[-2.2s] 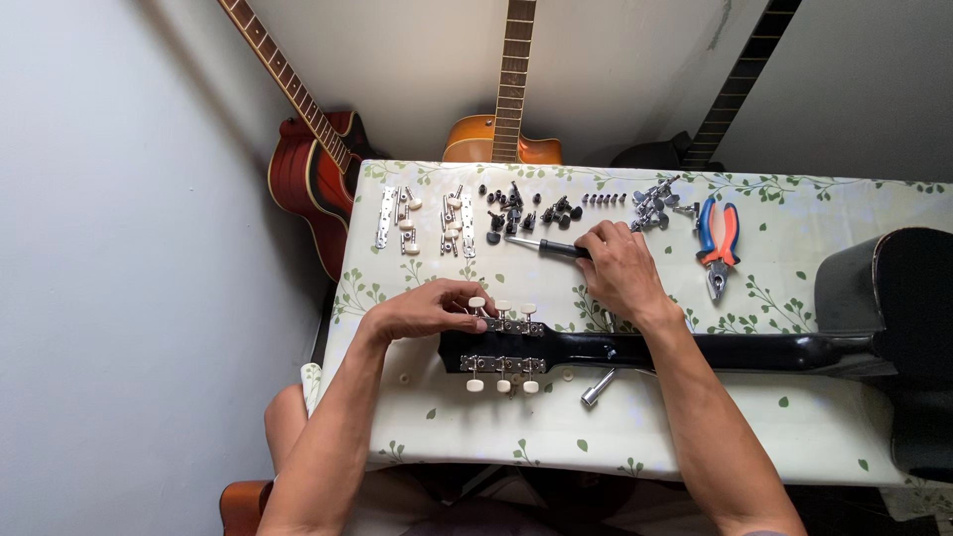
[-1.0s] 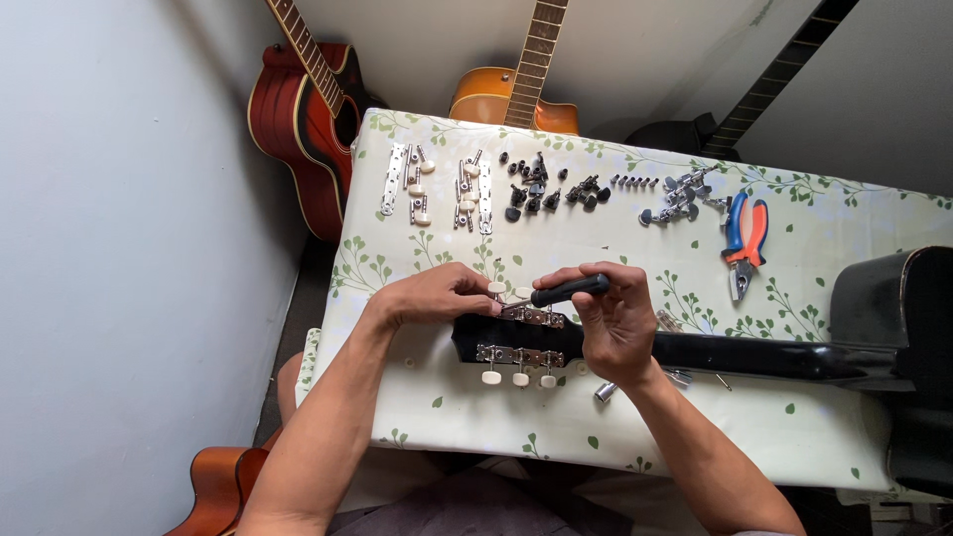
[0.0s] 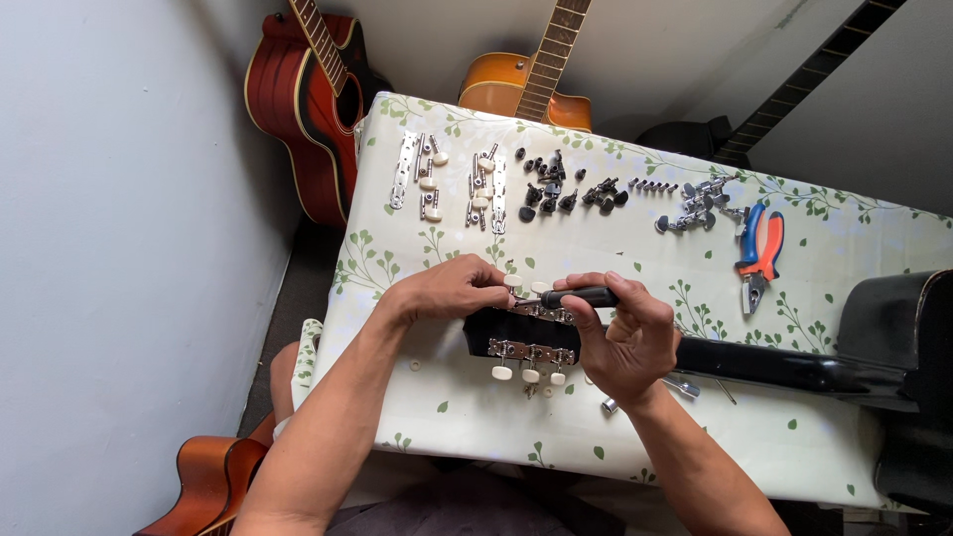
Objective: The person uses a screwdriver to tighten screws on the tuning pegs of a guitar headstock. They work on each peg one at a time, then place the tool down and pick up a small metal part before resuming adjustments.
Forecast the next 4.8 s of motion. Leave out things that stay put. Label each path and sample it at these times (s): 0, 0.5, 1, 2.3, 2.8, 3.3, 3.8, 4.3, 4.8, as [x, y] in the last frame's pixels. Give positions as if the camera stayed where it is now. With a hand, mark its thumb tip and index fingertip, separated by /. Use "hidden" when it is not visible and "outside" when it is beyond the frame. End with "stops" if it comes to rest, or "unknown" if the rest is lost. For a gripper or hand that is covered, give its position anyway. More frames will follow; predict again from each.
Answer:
left hand: [508, 297]/[507, 316] [506, 297]/[497, 318] [506, 296]/[493, 320] [516, 327]/[516, 280] [515, 320]/[519, 310] [514, 319]/[518, 310] [513, 321]/[517, 317] [508, 330]/[514, 319] [509, 329]/[516, 325]
right hand: [568, 299]/[607, 275] [553, 299]/[593, 278] [554, 304]/[584, 284] [580, 314]/[602, 300] [578, 320]/[595, 304] [576, 321]/[602, 299] [556, 303]/[572, 288] [579, 321]/[592, 304] [577, 324]/[602, 311]

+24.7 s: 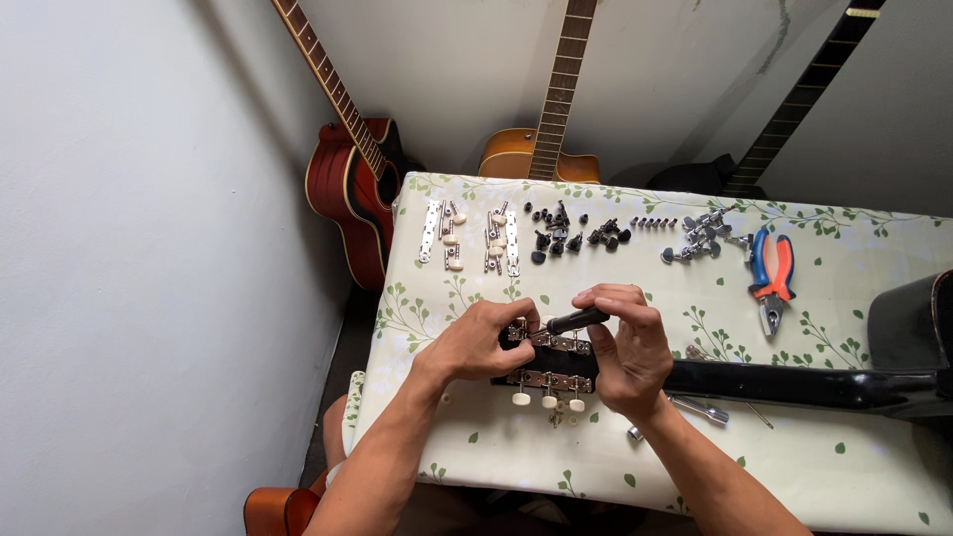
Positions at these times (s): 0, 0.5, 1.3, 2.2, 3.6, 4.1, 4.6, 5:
black-handled screwdriver: [569, 322] [568, 321] [606, 294] [607, 281] stops
small metal tuner part: hidden hidden hidden [520, 331] [391, 328] [391, 332] [405, 328] [405, 328]
left hand: [532, 345]/[531, 338] [531, 344]/[530, 339] [523, 350]/[532, 337] [523, 349]/[535, 334] [417, 324]/[402, 321] [400, 333]/[397, 328] [468, 360]/[468, 356] [418, 362]/[420, 360]
right hand: [588, 323]/[593, 307] [584, 321]/[593, 306] [601, 295]/[601, 277] [533, 341]/[534, 343] [455, 325]/[460, 326] [417, 321]/[418, 322] [500, 320]/[504, 314] [512, 318]/[512, 320]

